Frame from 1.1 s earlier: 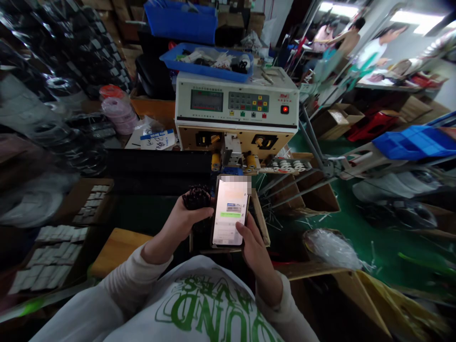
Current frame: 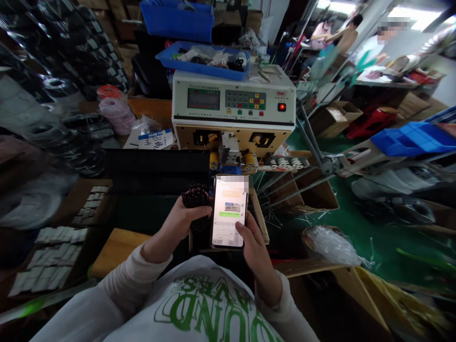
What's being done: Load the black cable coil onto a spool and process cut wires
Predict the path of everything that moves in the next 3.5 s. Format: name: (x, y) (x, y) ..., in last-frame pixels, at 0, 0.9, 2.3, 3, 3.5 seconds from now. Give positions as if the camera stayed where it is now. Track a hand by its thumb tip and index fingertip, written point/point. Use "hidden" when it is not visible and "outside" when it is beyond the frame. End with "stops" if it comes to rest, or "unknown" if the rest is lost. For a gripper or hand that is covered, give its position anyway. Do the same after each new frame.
right hand: (237, 220)/(231, 212) (241, 223)/(235, 212) (245, 221)/(238, 213) (244, 212)/(236, 210) (226, 227)/(226, 204)

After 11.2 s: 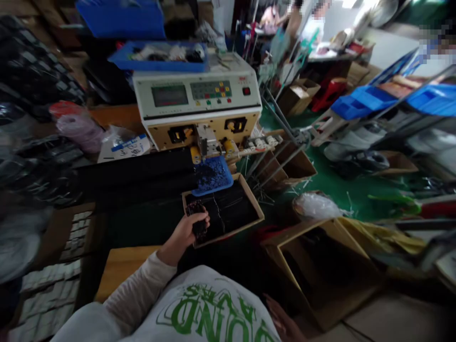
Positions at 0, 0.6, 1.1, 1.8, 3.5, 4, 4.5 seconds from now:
bundle of cut black wires: (198, 218) (277, 242) (361, 306) (358, 326) (361, 288) (369, 288) (378, 289)
left hand: (206, 216)/(204, 212) (291, 238)/(282, 229) (387, 321)/(371, 305) outside/(369, 330) (376, 303)/(371, 290) unknown

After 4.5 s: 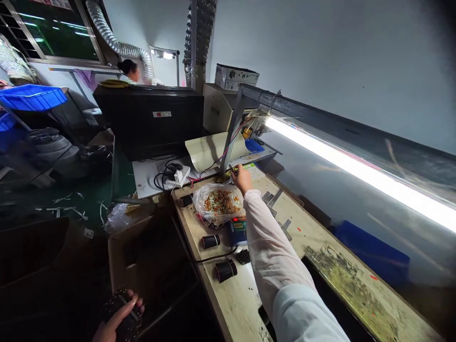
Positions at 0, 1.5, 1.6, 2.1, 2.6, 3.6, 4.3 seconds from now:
bundle of cut black wires: (125, 314) (220, 331) (220, 330) (222, 332) outside (236, 314) (243, 311)
left hand: (137, 301)/(132, 293) (229, 319)/(221, 306) (229, 318)/(222, 305) (230, 323)/(223, 309) outside/(238, 331) (255, 324)/(248, 318) (256, 326)/(251, 309)
right hand: (232, 173)/(234, 169) outside/(249, 340) outside outside outside outside/(247, 304) (242, 331)/(246, 297)

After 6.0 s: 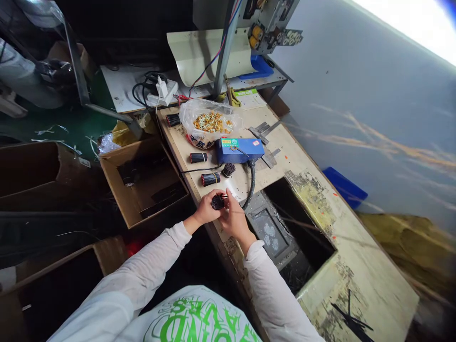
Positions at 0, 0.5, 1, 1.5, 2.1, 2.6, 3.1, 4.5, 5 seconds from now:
bundle of cut black wires: (218, 202) (213, 197) (214, 216) (207, 220) (206, 217) (212, 209) (218, 208) (226, 207) (226, 208)
left hand: (224, 207)/(225, 195) (223, 199)/(220, 193) (224, 214)/(221, 202) (215, 215)/(214, 203) (212, 212)/(210, 201) (221, 206)/(216, 202) (225, 204)/(225, 200) (221, 198)/(227, 199) (225, 198)/(224, 195)
right hand: (221, 214)/(227, 189) (232, 205)/(234, 191) (223, 203)/(223, 200) (219, 208)/(221, 212) (216, 207)/(222, 203) (205, 224)/(204, 198) (210, 222)/(209, 204) (220, 214)/(221, 210) (214, 214)/(216, 209)

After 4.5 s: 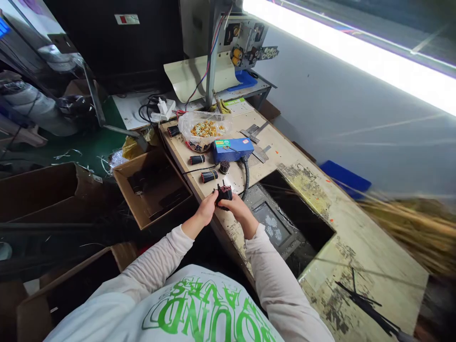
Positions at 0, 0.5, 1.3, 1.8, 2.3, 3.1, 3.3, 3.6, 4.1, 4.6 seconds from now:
bundle of cut black wires: (224, 197) (224, 197) (219, 199) (215, 201) (216, 199) (220, 192) stops
left hand: (219, 188)/(224, 190) (222, 188)/(222, 187) (228, 204)/(234, 194) (224, 205)/(226, 185) (223, 196)/(225, 183) (226, 194)/(224, 182) (226, 195)/(224, 182) (224, 197)/(223, 182) (226, 198)/(222, 175) (226, 197)/(224, 177)
right hand: (220, 202)/(220, 200) (214, 203)/(216, 200) (213, 214)/(212, 206) (213, 216)/(209, 208) (222, 203)/(221, 203) (218, 201)/(225, 184) (219, 202)/(224, 184) (222, 204)/(223, 181) (223, 206)/(220, 185) (223, 208)/(219, 190)

